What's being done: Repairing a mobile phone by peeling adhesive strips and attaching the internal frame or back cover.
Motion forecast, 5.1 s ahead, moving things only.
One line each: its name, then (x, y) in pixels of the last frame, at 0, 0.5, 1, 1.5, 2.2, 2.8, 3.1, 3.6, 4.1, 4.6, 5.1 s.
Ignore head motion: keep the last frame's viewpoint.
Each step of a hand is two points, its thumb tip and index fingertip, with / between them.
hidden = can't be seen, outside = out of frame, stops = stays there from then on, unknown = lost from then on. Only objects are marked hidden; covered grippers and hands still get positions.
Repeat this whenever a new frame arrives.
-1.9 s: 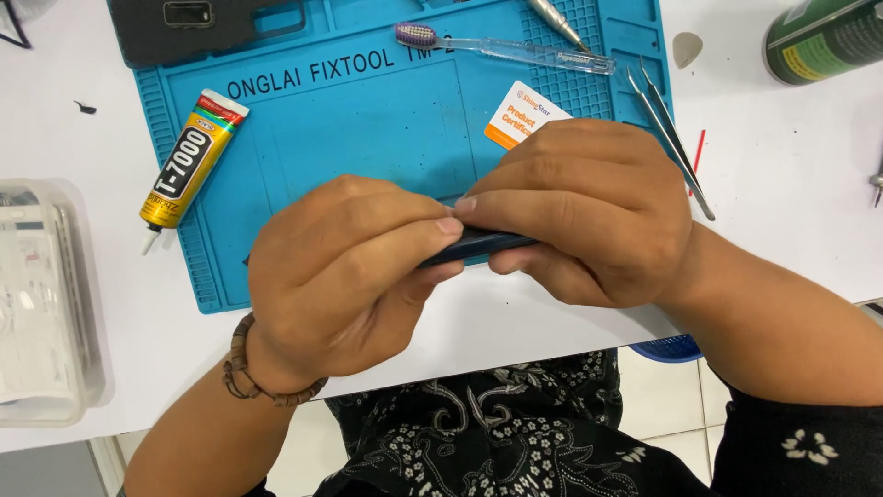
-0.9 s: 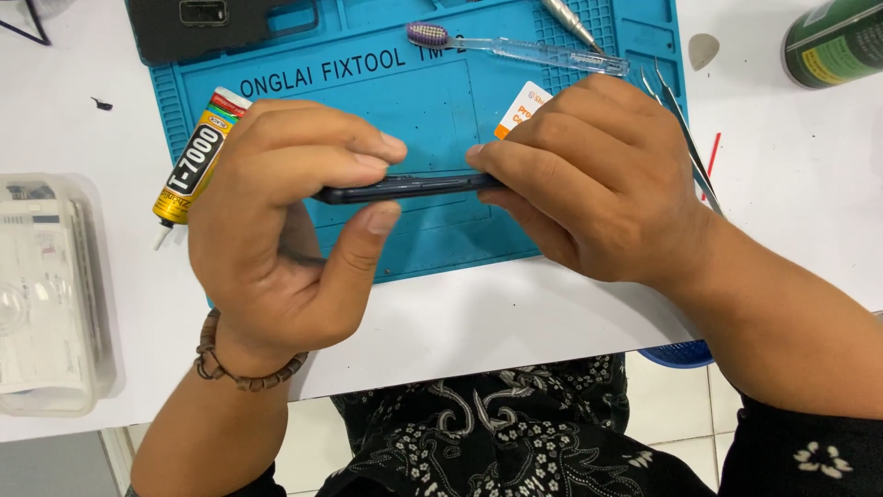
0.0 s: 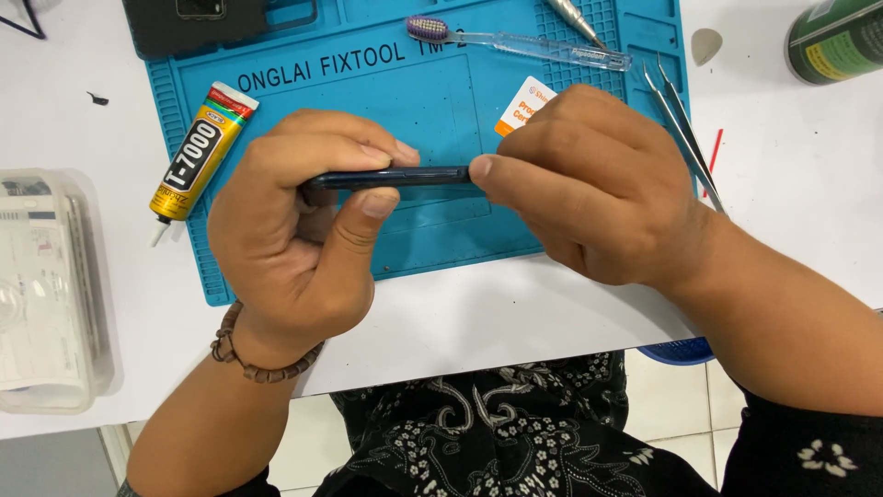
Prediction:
dark smartphone with open back: (439, 177) (473, 190) (462, 160) (473, 178) (482, 150) (476, 171) (470, 170) (461, 169) stops
left hand: (380, 183)/(374, 162) (392, 230)/(399, 211) (435, 276)/(315, 45) (448, 284)/(355, 67) (434, 240)/(361, 34) (464, 280)/(369, 52) (456, 287)/(362, 50) (441, 290)/(347, 54) (433, 281)/(345, 46) (428, 284)/(335, 48) (425, 282)/(329, 54)
right hand: (518, 164)/(483, 168) (510, 166)/(467, 143) (506, 172)/(469, 158) (504, 210)/(462, 188) (502, 157)/(457, 160) (483, 209)/(466, 197) (481, 209)/(461, 194) (473, 213)/(463, 205) (474, 219)/(459, 174) (480, 221)/(455, 199) (471, 224)/(448, 222)

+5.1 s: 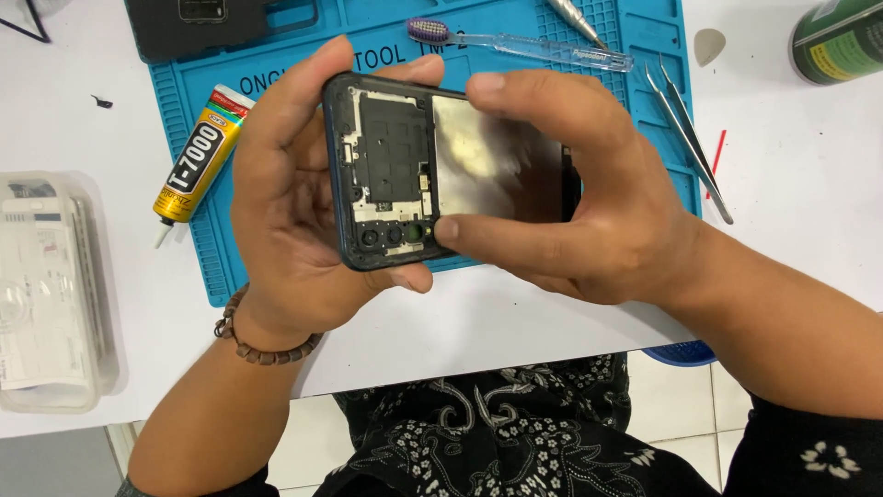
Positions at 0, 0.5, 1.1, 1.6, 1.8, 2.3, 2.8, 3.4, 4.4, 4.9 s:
dark smartphone with open back: (455, 168) (458, 177) (463, 166) (437, 128) (437, 143) (424, 142) (391, 202) (423, 241) (518, 92) (502, 111)
small black SIM tray: hidden hidden hidden hidden hidden hidden hidden hidden (252, 268) (275, 249)
left hand: (423, 286)/(327, 61) (423, 299)/(331, 62) (366, 241)/(366, 64) (266, 122)/(335, 80) (250, 123)/(335, 103) (245, 89)/(328, 89) (182, 235)/(296, 191) (336, 305)/(345, 262) (152, 160)/(124, 142) (278, 258)/(268, 258)
right hand: (470, 227)/(447, 226) (457, 231)/(447, 230) (463, 193)/(468, 107) (569, 87)/(549, 86) (566, 119)/(536, 113) (577, 99)/(581, 156) (570, 180)/(501, 146) (567, 217)/(512, 177) (529, 176)/(489, 59) (502, 185)/(497, 76)

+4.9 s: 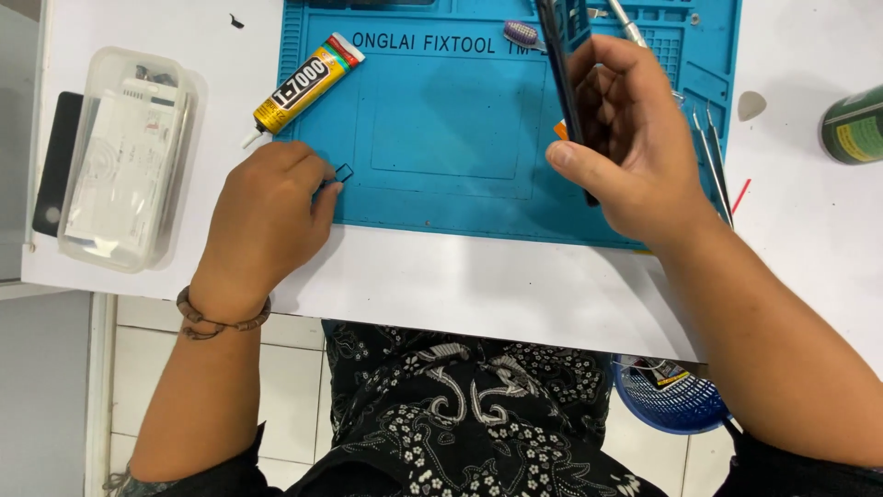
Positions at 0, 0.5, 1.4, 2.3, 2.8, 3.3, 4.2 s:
dark smartphone with open back: (568, 86) (579, 65) (557, 82) (556, 69) (531, 101) (497, 104) (496, 128)
small black SIM tray: (338, 175) (494, 78) (476, 59) (481, 67) hidden hidden hidden
left hand: (335, 187)/(327, 185) (462, 81)/(462, 96) (461, 67)/(461, 77) (472, 93)/(485, 9) (470, 74)/(483, 19) (455, 46)/(447, 42) (441, 31)/(412, 98)
right hand: (553, 146)/(571, 60) (545, 140)/(607, 26) (529, 154)/(605, 27) (539, 155)/(613, 20) (539, 178)/(541, 69) (565, 131)/(562, 157) (562, 133)/(562, 160)

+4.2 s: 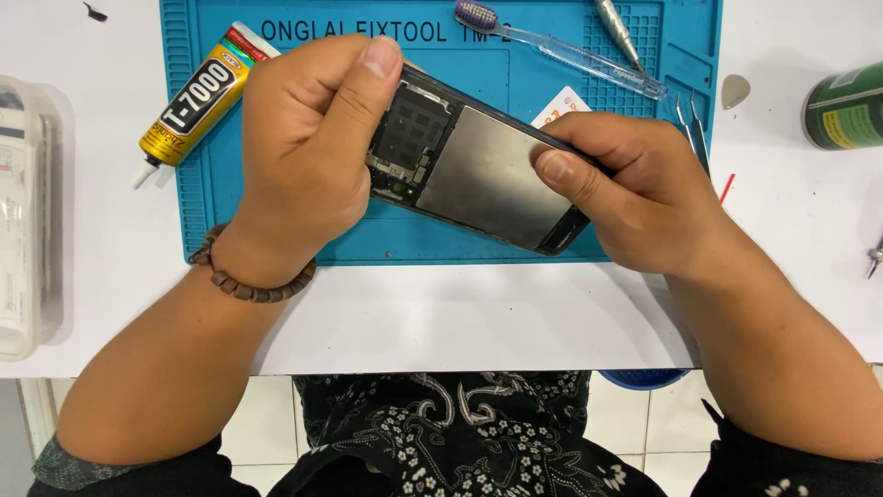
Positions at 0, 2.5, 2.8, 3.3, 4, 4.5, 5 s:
dark smartphone with open back: (469, 163) (422, 206) (424, 204) (422, 209) (433, 201) stops
silver screwdriver with green cap: (617, 30) (617, 30) (617, 30) (617, 30) (607, 9) outside outside
left hand: (389, 49)/(357, 137) outside outside outside outside outside outside
right hand: (547, 158)/(547, 186) (416, 266)/(396, 209) (422, 264)/(399, 211) (429, 259)/(409, 203) (622, 44)/(634, 6) outside (729, 25)/outside

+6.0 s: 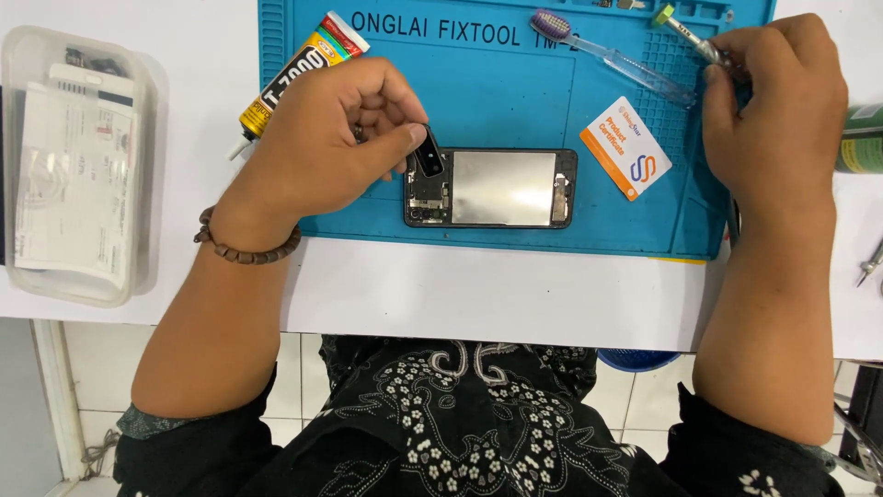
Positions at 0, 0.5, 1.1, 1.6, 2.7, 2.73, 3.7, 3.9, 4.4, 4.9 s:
small black camera lens cover: (428, 152) (415, 158) (424, 213) (424, 209) (429, 103) stops
silver screwdriver with green cap: (697, 41) (692, 49) (685, 65) (685, 65) (813, 46) (815, 42) (726, 59) (729, 56) (780, 32) (698, 7)
left hand: (422, 128)/(418, 128) (421, 133)/(442, 136) (421, 219)/(449, 212) (423, 208)/(446, 204) (425, 92)/(442, 88) (423, 91)/(439, 88) (396, 74)/(407, 65) (394, 73)/(403, 64) (411, 84)/(420, 80) (432, 108)/(435, 98)
right hand: (716, 69)/(724, 44) (708, 75)/(716, 47) (699, 81)/(717, 49) (697, 82)/(715, 50) (817, 39)/(855, 22) (809, 42)/(856, 22) (742, 66)/(722, 43) (751, 62)/(738, 32) (746, 17)/(763, 1) (684, 5)/outside

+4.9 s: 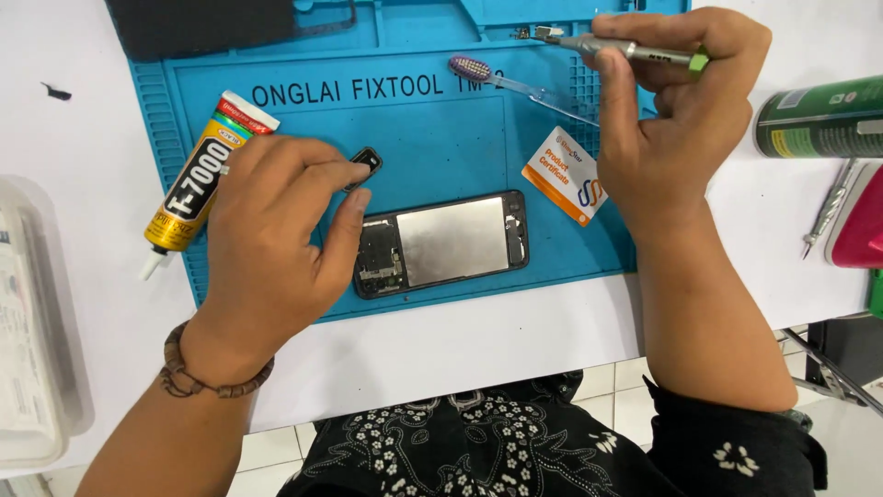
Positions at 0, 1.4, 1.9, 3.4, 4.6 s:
silver screwdriver with green cap: (624, 50) (598, 46) (596, 78) (713, 127) (723, 120)
curved metal tweezers: (669, 161) (669, 161) (669, 161) (669, 161) (572, 144)
left hand: (363, 187)/(364, 174) (367, 188)/(363, 173) (368, 189)/(365, 162) (379, 209)/(384, 207) (370, 212)/(365, 221)
right hand: (609, 44)/(666, 32) (579, 44)/(623, 30) (591, 63)/(649, 61) (697, 137)/(711, 144) (573, 145)/(598, 108)

